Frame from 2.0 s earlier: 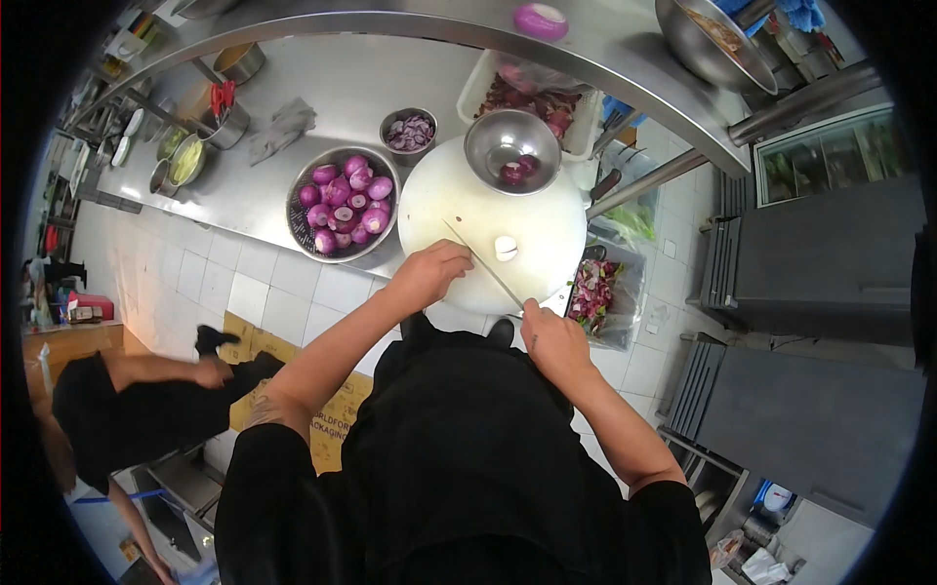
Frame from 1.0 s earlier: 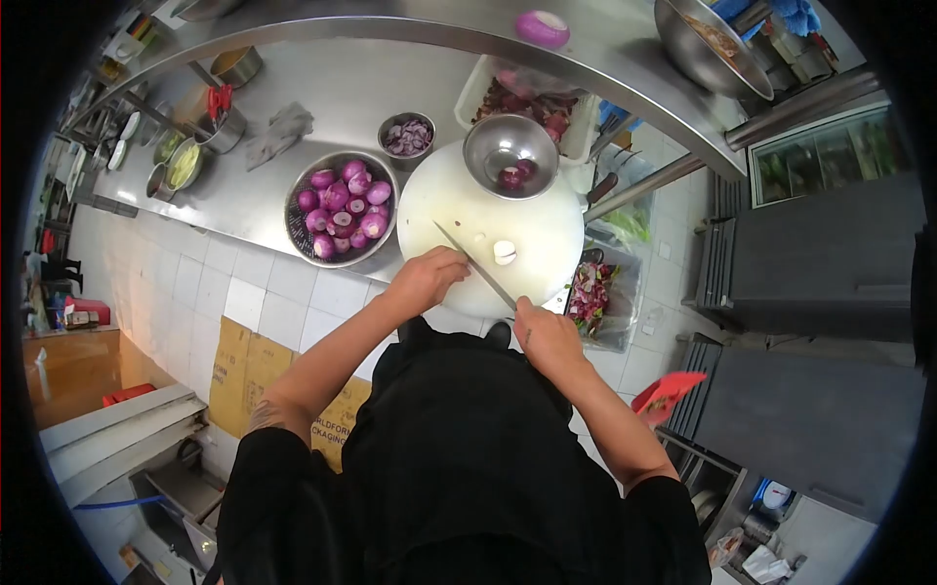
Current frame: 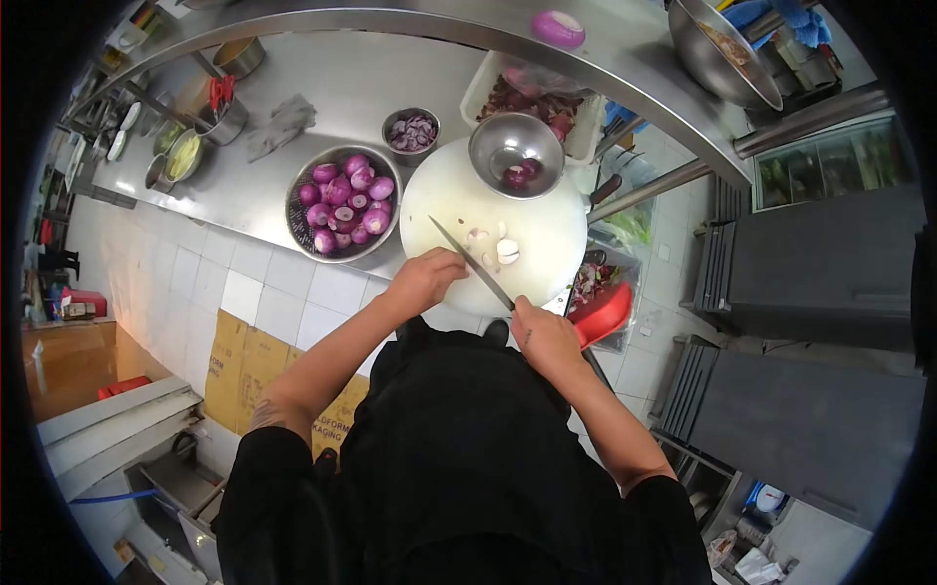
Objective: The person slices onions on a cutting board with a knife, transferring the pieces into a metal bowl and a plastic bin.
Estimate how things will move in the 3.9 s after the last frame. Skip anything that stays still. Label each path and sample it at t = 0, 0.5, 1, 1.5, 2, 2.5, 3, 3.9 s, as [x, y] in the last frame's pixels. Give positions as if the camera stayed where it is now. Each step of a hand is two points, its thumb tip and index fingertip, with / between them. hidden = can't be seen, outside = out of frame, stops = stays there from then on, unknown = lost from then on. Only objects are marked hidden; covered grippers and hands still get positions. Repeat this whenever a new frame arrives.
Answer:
red-handled chef's knife: [483, 273] [484, 282] [482, 279] [482, 287] [499, 293] [496, 293] [491, 278] [483, 273]
pale shallot half: [508, 250] [508, 250] [508, 250] [508, 250] [508, 250] [494, 250] [464, 267] [468, 272]
left hand: [452, 278]/[461, 275] [450, 278]/[461, 276] [448, 280]/[459, 277] [446, 280]/[459, 277] [478, 279]/[492, 273] [497, 268]/[503, 246] [449, 284]/[463, 273] [455, 285]/[465, 280]

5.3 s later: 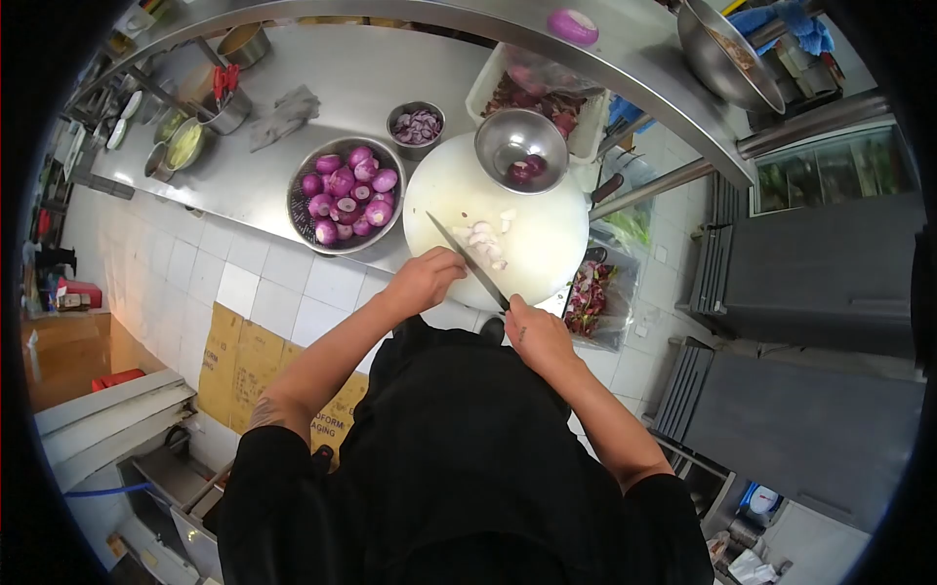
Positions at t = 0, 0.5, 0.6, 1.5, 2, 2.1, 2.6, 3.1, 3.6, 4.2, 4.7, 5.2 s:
red-handled chef's knife: [480, 273] [478, 279] [477, 280] [512, 274] [570, 280] [565, 265] [530, 312] [451, 308] [438, 296] [435, 237] [461, 338] [436, 298]
pile of pale shallot slices: [485, 243] [485, 243] [485, 243] [485, 243] [491, 249] [488, 247] [481, 249] [487, 255] [475, 238] [430, 125] [419, 124] [419, 124]
left hand: [450, 278]/[462, 276] [446, 278]/[458, 274] [446, 280]/[458, 277] [477, 295]/[492, 280] [481, 276]/[478, 225] [486, 278]/[469, 218] [486, 268]/[483, 201] [504, 273]/[504, 239] [490, 241]/[490, 233] [434, 103]/[430, 107] [423, 135]/[433, 133] [452, 238]/[461, 227]
right hand: [511, 318]/[519, 315] [514, 321]/[520, 319] [512, 320]/[517, 318] [540, 325]/[538, 297] [590, 332]/[592, 306] [578, 312]/[581, 287] [535, 348]/[530, 355] [438, 322]/[435, 331] [425, 311]/[421, 319] [427, 266]/[424, 281] [450, 370]/[443, 381] [427, 322]/[417, 329]

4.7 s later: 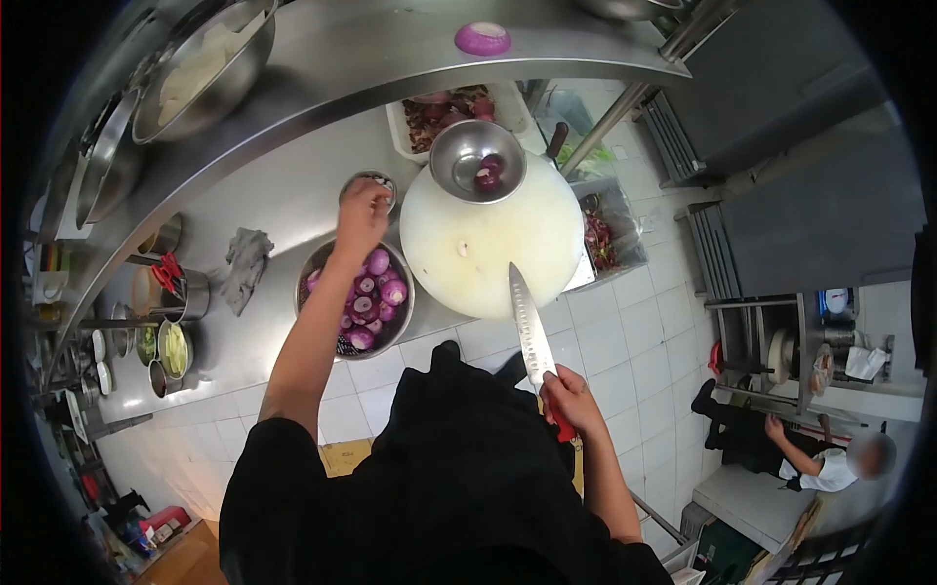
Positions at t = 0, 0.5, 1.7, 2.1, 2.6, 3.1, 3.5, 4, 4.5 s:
red-handled chef's knife: [534, 345] [494, 329] [557, 255] [539, 258] [543, 285] [540, 257] [530, 265] [528, 267] [521, 264]
purple shallot: [486, 177] [486, 177] [498, 209] [498, 271] [495, 270] [496, 269] [502, 263] stops
left hand: [384, 203]/[392, 196] [472, 272]/[474, 259] [513, 220]/[494, 200] [502, 292]/[497, 272] [496, 290]/[500, 284] [492, 287]/[493, 264] [503, 282]/[507, 275] stops
right hand: [544, 376]/[544, 388] [502, 352]/[497, 363] [600, 279]/[606, 273] [573, 284]/[580, 277] [592, 311]/[597, 301] [575, 281]/[584, 276] [570, 286]/[577, 280] [567, 287]/[572, 279] [564, 288]/[569, 280]

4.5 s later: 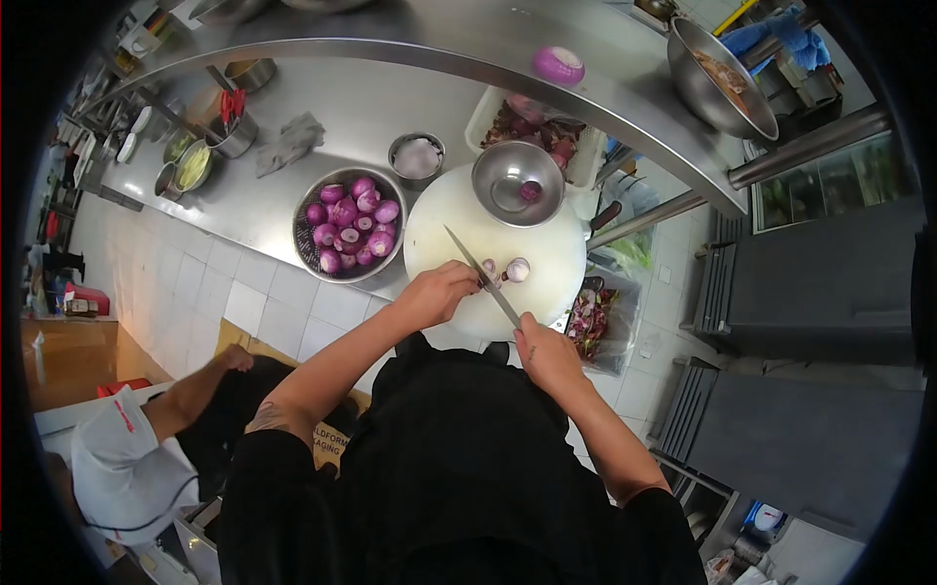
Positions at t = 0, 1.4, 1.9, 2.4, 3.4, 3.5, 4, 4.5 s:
red-handled chef's knife: [495, 291] [491, 298] [497, 293] [494, 297] [506, 312] [496, 322] [514, 292] [493, 296]
purple shallot half: [517, 269] [517, 269] [517, 269] [517, 269] [517, 269] [507, 271] [456, 283] [473, 286]
left hand: [464, 296]/[473, 292] [457, 296]/[469, 293] [460, 289]/[474, 288] [459, 290]/[470, 290] [487, 293]/[497, 288] [521, 286]/[535, 277] [458, 288]/[459, 271] [467, 302]/[471, 298]
right hand: [517, 337]/[526, 333] [514, 341]/[524, 337] [520, 336]/[531, 333] [517, 334]/[527, 331] [528, 348]/[541, 346] [513, 349]/[527, 347] [531, 333]/[543, 331] [518, 335]/[526, 331]

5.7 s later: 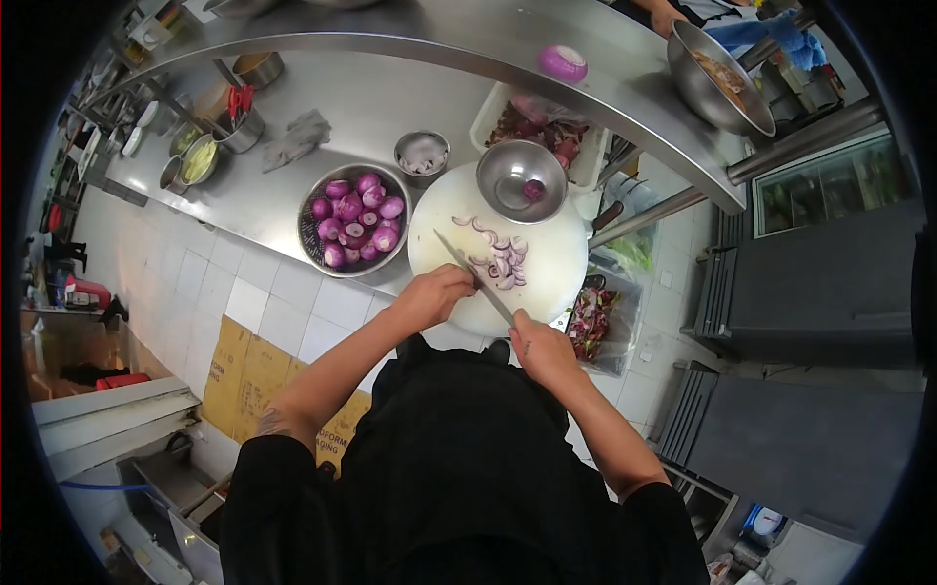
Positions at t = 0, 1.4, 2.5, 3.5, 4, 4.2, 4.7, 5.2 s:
red-handled chef's knife: [488, 291] [491, 292] [502, 286] [505, 296] [468, 337] [449, 328] [422, 284] [458, 305]
pile of purple shallot slices: [502, 259] [502, 259] [502, 259] [489, 263] [488, 278] [487, 276] [443, 219] [438, 152]
left hand: [457, 297]/[470, 294] [459, 292]/[470, 291] [458, 296]/[471, 291] [480, 277]/[473, 216] [497, 304]/[507, 257] [502, 294]/[505, 271] [464, 225]/[467, 217] [452, 141]/[445, 137]
right hand: [513, 333]/[522, 329] [518, 332]/[527, 329] [523, 333]/[531, 319] [515, 353]/[522, 324] [454, 359]/[449, 365] [436, 339]/[434, 348] [407, 296]/[410, 314] [447, 343]/[442, 352]

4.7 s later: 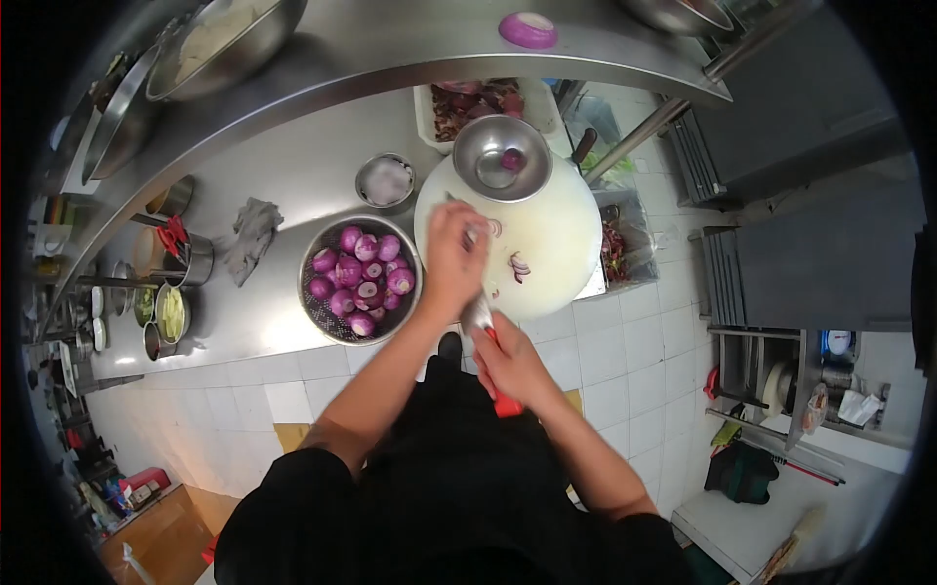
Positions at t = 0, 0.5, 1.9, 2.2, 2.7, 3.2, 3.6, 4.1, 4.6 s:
red-handled chef's knife: [477, 310] [517, 308] [511, 333] [481, 292] [419, 228] [494, 274] [581, 277] [595, 261] [597, 267]
pile of purple shallot slices: [470, 241] [402, 172] [386, 179] stops
left hand: [481, 232]/[480, 223] [409, 154]/[399, 154] [494, 294]/[500, 266] [454, 249]/[457, 218] [395, 174]/[392, 165] [349, 181]/[350, 170] [461, 237]/[460, 226] [536, 188]/[542, 172] [536, 169]/[539, 158]
right hand: [472, 329]/[482, 343] [528, 348]/[527, 357] [517, 363]/[514, 369] [491, 321]/[490, 331] [420, 241]/[427, 256] [517, 307]/[531, 318] [615, 302]/[627, 304] [625, 285]/[635, 282] [623, 300]/[629, 299]

